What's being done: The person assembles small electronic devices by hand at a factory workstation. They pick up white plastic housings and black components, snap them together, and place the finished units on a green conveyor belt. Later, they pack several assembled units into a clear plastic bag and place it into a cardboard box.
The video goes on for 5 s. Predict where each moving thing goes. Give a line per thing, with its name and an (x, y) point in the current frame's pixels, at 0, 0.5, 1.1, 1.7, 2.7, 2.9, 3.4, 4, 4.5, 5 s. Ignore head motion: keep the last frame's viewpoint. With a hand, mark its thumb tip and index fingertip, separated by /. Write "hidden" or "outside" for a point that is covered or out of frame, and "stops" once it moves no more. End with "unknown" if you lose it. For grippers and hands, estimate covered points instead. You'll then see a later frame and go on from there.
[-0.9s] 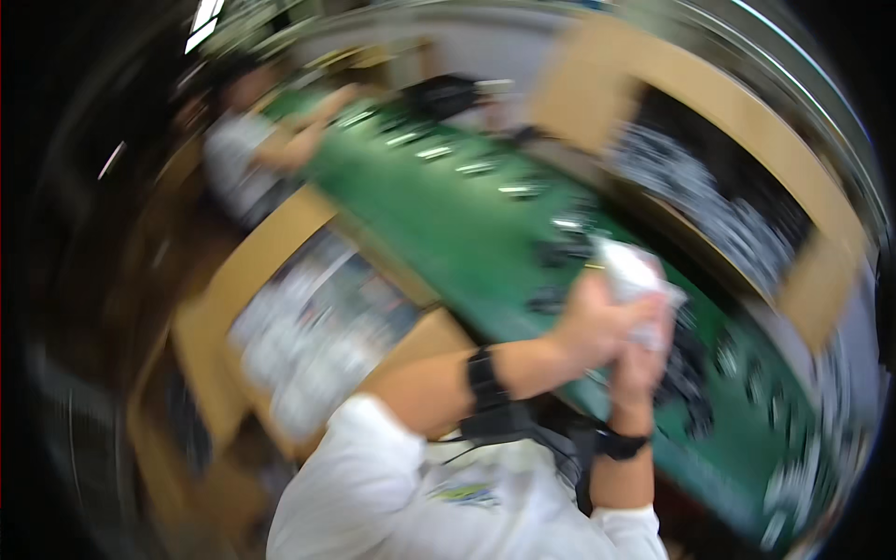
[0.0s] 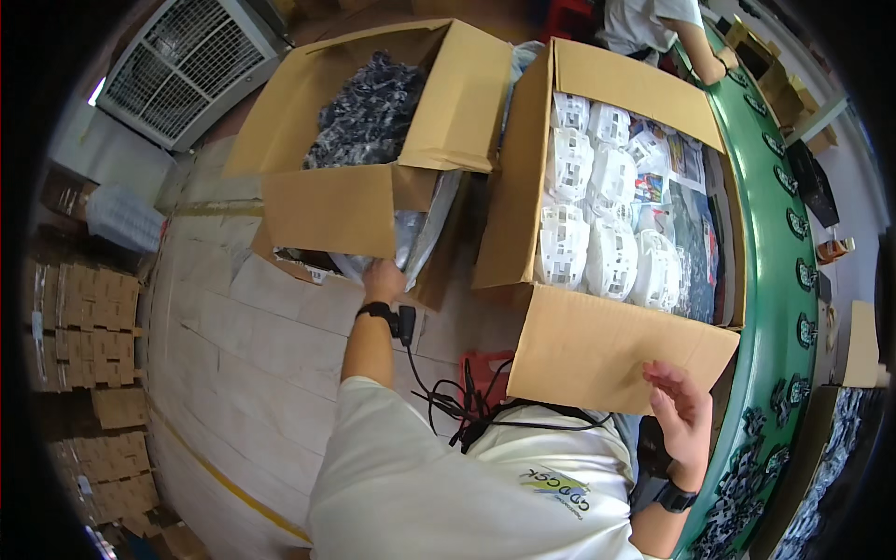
pile of black plastic components: (732, 493) (732, 493) (712, 524) (757, 408) (793, 273) stops
black plastic component: hidden hidden hidden hidden (761, 417) (769, 348) hidden hidden hidden hidden
small bunch of black plastic components: hidden hidden hidden hidden (751, 479) (781, 407) (797, 328) stops
stack of white plastic housings: (612, 182) (612, 182) (612, 182) (612, 182) (612, 182) (612, 182) (612, 182) (602, 177) (635, 158) (751, 147)
stack of white plastic housings: (655, 270) (655, 270) (655, 270) (655, 270) (655, 270) (655, 270) (655, 270) (637, 258) (663, 214) (769, 195)
left hand: (399, 270)/(392, 259) (418, 252)/(408, 221) (690, 519)/(734, 527) (729, 390)/(764, 408) (726, 424)/(758, 419) (741, 366)/(770, 349) (601, 147)/(570, 122) (603, 198)/(585, 150) (637, 182)/(632, 145) (767, 115)/(752, 131)
right hand: (653, 395)/(654, 371) (682, 527)/(698, 506) (667, 546)/(724, 537) (718, 431)/(765, 420) (696, 488)/(726, 484) (727, 425)/(757, 407) (778, 346)/(791, 332) (615, 251)/(628, 227) (659, 215)/(644, 176) (792, 174)/(789, 198)

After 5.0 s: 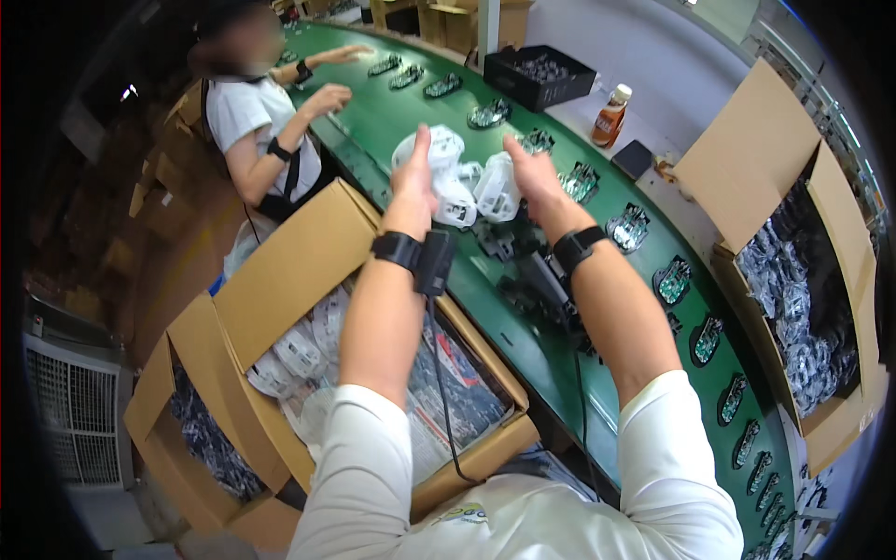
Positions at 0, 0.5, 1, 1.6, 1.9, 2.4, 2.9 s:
stack of white plastic housings: (440, 168) (463, 198) stops
stack of white plastic housings: (498, 188) (517, 216) stops
stack of white plastic housings: (375, 465) (375, 465) (380, 451) (498, 158) (481, 162) stops
stack of white plastic housings: (301, 351) (301, 351) (295, 329) (346, 361) (345, 360) (319, 358) (319, 358)
left hand: (420, 123)/(431, 144) (328, 427)/(306, 407) (317, 319)/(249, 316) (344, 378)/(301, 342) (335, 354)/(291, 319) (297, 309)/(270, 269) (332, 228)/(312, 213)
right hand: (503, 137)/(527, 149) (397, 395)/(396, 356) (357, 478)/(352, 440) (493, 117)/(498, 130) (480, 119)/(521, 115) (356, 386)/(320, 314) (335, 235)/(373, 238)

